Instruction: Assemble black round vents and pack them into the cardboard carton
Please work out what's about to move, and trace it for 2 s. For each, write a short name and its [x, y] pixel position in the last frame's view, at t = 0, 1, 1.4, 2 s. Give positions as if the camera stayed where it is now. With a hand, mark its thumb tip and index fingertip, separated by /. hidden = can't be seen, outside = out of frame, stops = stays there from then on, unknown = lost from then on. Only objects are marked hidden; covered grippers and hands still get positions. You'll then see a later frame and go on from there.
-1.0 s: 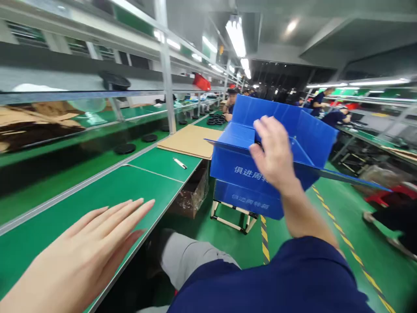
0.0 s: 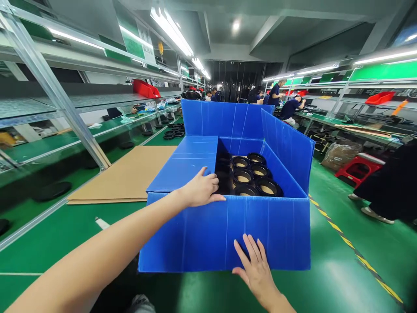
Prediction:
blue corrugated plastic crate: [228, 184] [219, 196] [214, 198] [225, 198]
left hand: [225, 197]/[215, 194] [155, 120]/[161, 118] [121, 118]/[125, 112] [131, 118]/[136, 115]
right hand: [236, 264]/[234, 244] [255, 285]/[248, 243] [275, 199]/[281, 178] [286, 188]/[305, 171]

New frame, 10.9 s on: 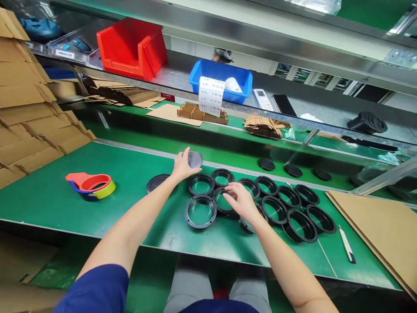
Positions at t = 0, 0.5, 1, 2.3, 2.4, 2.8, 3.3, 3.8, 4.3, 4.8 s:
black round vent cover: [194, 160] [247, 211] [258, 232] [221, 241] [213, 243] [197, 216] [183, 222] [188, 223] stops
black round vent cover: [157, 183] [157, 183] [157, 183] [157, 183] [157, 183] [157, 183] [157, 183] [166, 176] [195, 208] [201, 211]
left hand: [200, 171]/[190, 148] [249, 214]/[236, 182] [243, 211]/[258, 217] [208, 221]/[223, 220] [200, 225]/[215, 224] [172, 229]/[178, 231] [152, 201]/[146, 202] [162, 177]/[156, 178] [187, 201]/[197, 197] [175, 200]/[206, 197]
right hand: [224, 195]/[223, 190] [256, 211]/[253, 196] [271, 234]/[269, 216] [221, 277]/[216, 230] [212, 273]/[209, 225] [191, 235]/[197, 204] [180, 229]/[182, 205] [201, 212]/[195, 207] [211, 211]/[206, 194] [216, 206]/[204, 203]

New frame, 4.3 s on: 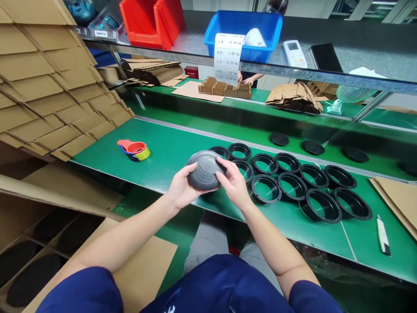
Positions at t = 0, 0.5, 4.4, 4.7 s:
left hand: [197, 162]/[207, 160] [187, 160]/[215, 162] outside outside/[19, 280]
right hand: [218, 172]/[215, 158] [223, 168]/[214, 167] unknown

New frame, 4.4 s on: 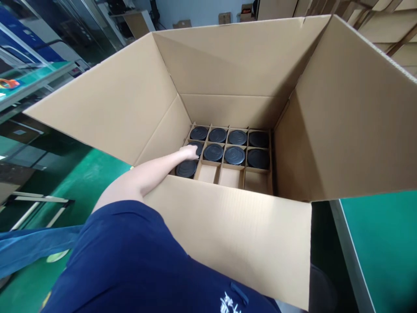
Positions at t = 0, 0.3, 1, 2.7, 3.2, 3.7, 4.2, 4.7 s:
black round vent cover: hidden hidden [212, 161] [208, 171] hidden hidden hidden hidden
left hand: [209, 159]/[203, 149] [292, 258]/[315, 211] [211, 177]/[222, 153] [212, 168]/[217, 150] unknown

